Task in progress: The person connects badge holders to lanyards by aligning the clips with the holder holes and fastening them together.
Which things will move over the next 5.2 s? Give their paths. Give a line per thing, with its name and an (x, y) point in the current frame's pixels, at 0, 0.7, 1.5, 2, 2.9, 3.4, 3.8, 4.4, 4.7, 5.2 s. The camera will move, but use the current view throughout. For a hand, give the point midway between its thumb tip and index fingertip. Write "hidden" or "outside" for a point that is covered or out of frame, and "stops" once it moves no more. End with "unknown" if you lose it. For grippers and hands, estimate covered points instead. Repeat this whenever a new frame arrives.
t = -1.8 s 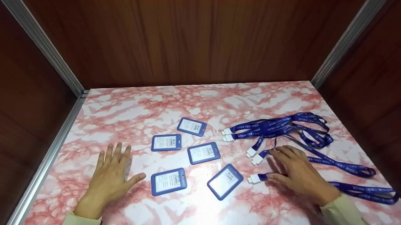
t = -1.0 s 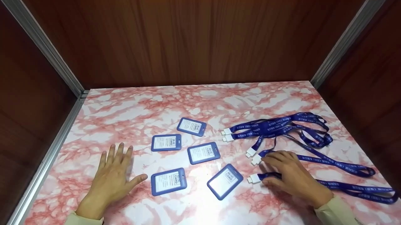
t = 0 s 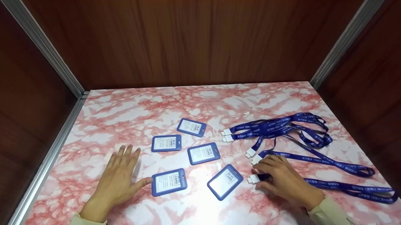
left hand: (149, 162) (157, 164) (166, 166) (174, 169) (184, 173) (190, 174) (198, 177) (212, 179) (216, 180) (221, 182)

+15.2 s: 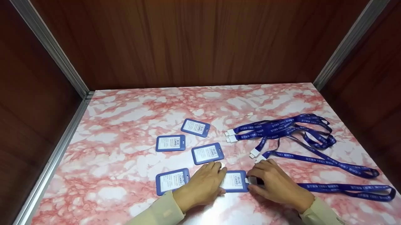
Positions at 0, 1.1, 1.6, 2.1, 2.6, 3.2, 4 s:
left hand: (229, 177) (222, 175) (216, 176) (210, 175) (206, 177) (201, 178) (199, 178)
right hand: (250, 180) (250, 179) (250, 179) (251, 177) (254, 174) (257, 167) (264, 161)

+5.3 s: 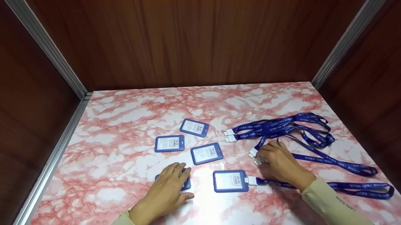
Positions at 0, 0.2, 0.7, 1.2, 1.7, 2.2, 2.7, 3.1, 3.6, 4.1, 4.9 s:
blue lanyard with white clip: (318, 160) (319, 160) (320, 161) (320, 162) (319, 164) (316, 165) (314, 165) (312, 166) (310, 166) (307, 166) (301, 166)
left hand: (196, 179) (196, 180) (195, 180) (194, 180) (191, 179) (190, 179) stops
right hand: (263, 158) (262, 158) (263, 157) (264, 158) (262, 161) (261, 161) (257, 160) (255, 160) (253, 161) (248, 160) (242, 161)

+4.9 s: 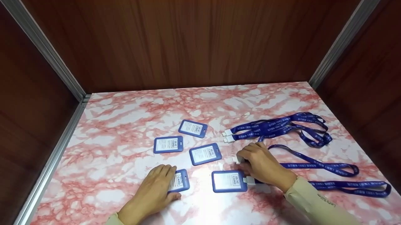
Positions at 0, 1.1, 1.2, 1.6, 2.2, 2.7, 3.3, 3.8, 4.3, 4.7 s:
blue lanyard with white clip: (298, 166) (292, 166) (292, 166) (291, 167) (288, 166) (286, 167) (282, 167) (280, 167) (277, 167) (275, 167)
right hand: (240, 161) (235, 163) (235, 162) (233, 162) (230, 162) (227, 163) (225, 164) (221, 164) (218, 165) (216, 166)

